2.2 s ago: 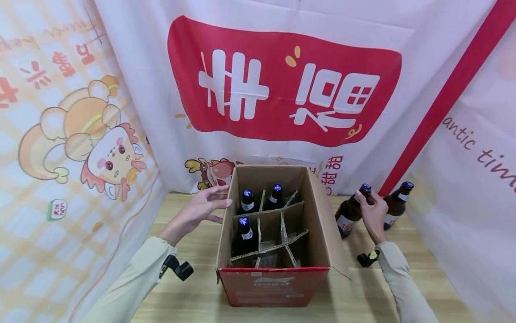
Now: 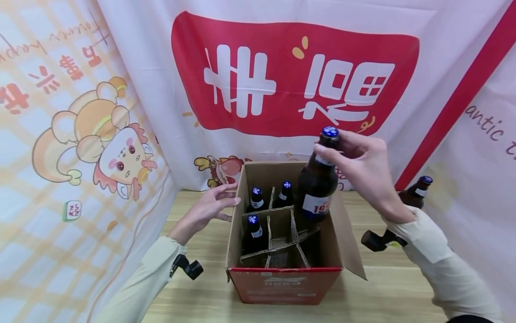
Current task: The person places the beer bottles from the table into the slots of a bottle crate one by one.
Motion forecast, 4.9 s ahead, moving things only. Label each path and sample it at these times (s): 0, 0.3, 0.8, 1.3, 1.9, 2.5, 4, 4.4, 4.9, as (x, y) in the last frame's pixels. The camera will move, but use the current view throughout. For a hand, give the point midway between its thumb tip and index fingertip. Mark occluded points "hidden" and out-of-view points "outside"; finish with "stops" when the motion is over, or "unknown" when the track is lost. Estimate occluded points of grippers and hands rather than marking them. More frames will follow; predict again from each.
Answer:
brown beer bottle with blue cap: (318, 182) (298, 194) (281, 207) (286, 208) (289, 208) (282, 212) (284, 230) stops
right hand: (317, 141) (289, 159) (271, 179) (283, 184) (292, 187) (269, 190) (276, 194) (289, 182) (307, 169)

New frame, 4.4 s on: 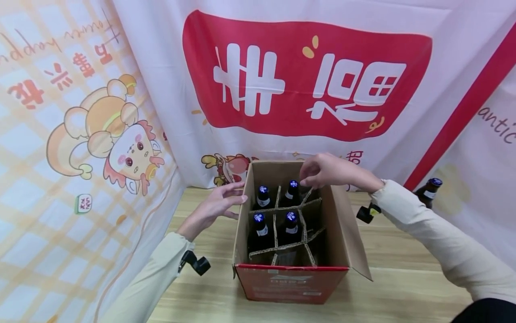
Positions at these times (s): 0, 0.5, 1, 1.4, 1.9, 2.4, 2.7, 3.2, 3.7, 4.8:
brown beer bottle with blue cap: (422, 197) (422, 197) (422, 197) (422, 197) (422, 197) (422, 197) (412, 203) (413, 201) (405, 196) (383, 218)
right hand: (297, 183) (315, 169) (332, 168) (356, 169) (386, 169) (419, 177) (429, 183) (428, 178) (416, 176) (388, 192)

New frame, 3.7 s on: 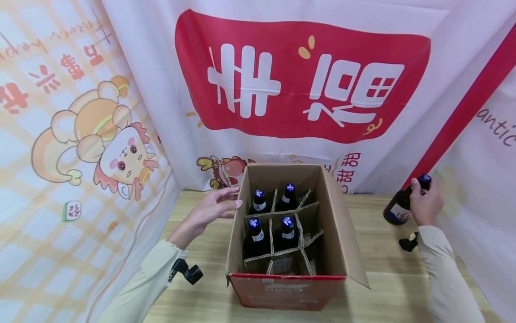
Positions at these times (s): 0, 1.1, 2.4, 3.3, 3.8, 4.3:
brown beer bottle with blue cap: (403, 204) (379, 227) (389, 197) (319, 207) (286, 242) hidden
right hand: (415, 179) (386, 195) (380, 136) (311, 159) (273, 199) unknown

